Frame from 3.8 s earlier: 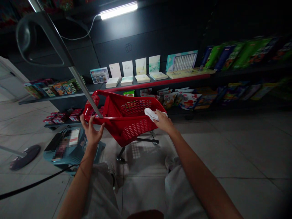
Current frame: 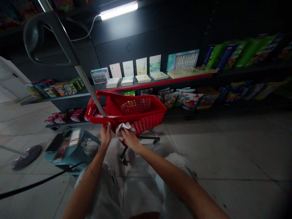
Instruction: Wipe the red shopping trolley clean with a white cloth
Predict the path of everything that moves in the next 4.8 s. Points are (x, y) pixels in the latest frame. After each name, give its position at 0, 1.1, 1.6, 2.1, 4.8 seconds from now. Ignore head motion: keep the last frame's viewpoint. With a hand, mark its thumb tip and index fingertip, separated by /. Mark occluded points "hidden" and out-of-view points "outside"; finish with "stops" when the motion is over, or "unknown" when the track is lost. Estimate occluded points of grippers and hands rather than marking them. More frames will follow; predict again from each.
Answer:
white cloth: (124, 129) (156, 118) (132, 131) (140, 127) hidden
left hand: (109, 123)/(109, 121) (110, 125)/(108, 123) (109, 125)/(108, 123) (107, 124)/(106, 122) (120, 125)/(112, 121)
right hand: (126, 137)/(119, 131) (151, 122)/(155, 117) (128, 134)/(130, 131) (137, 126)/(139, 124) unknown

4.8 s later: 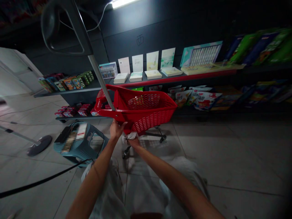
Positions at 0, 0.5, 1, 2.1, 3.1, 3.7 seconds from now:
red shopping trolley: (136, 110) (134, 112) (133, 111) (126, 110) (123, 111) (123, 111)
white cloth: hidden (184, 123) hidden (151, 113) (148, 117) (145, 119)
left hand: (126, 122)/(118, 118) (121, 123)/(113, 118) (119, 122)/(111, 117) (126, 128)/(117, 118) (128, 126)/(121, 119) (126, 125)/(118, 120)

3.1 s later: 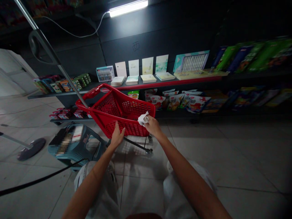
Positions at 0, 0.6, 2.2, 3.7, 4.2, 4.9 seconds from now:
white cloth: (143, 119) (141, 121) (133, 132) (135, 135) (152, 123) (136, 136)
right hand: (145, 121)/(141, 118) (143, 122)/(142, 122) (134, 135)/(130, 133) (137, 140)/(137, 137) (156, 127)/(152, 123) (138, 137)/(137, 136)

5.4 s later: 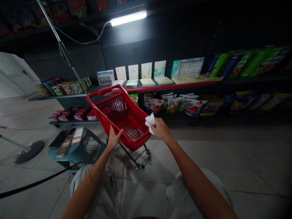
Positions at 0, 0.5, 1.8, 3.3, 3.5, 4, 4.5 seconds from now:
white cloth: (150, 123) (156, 120) (150, 140) (142, 132) (132, 136) (164, 128) (134, 155)
right hand: (153, 125)/(151, 123) (157, 123)/(157, 118) (150, 136)/(151, 136) (141, 132)/(141, 128) (136, 141)/(132, 139) (161, 127)/(162, 125) (135, 153)/(134, 150)

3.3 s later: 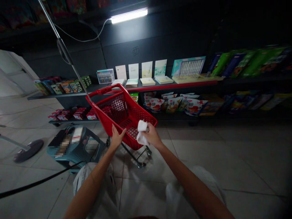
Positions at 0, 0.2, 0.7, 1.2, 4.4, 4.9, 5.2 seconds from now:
white cloth: (142, 132) (132, 135) (164, 127) (134, 155) (159, 118) stops
right hand: (141, 132)/(141, 128) (135, 141)/(132, 139) (161, 126)/(162, 124) (135, 153)/(133, 149) (158, 119)/(159, 116) stops

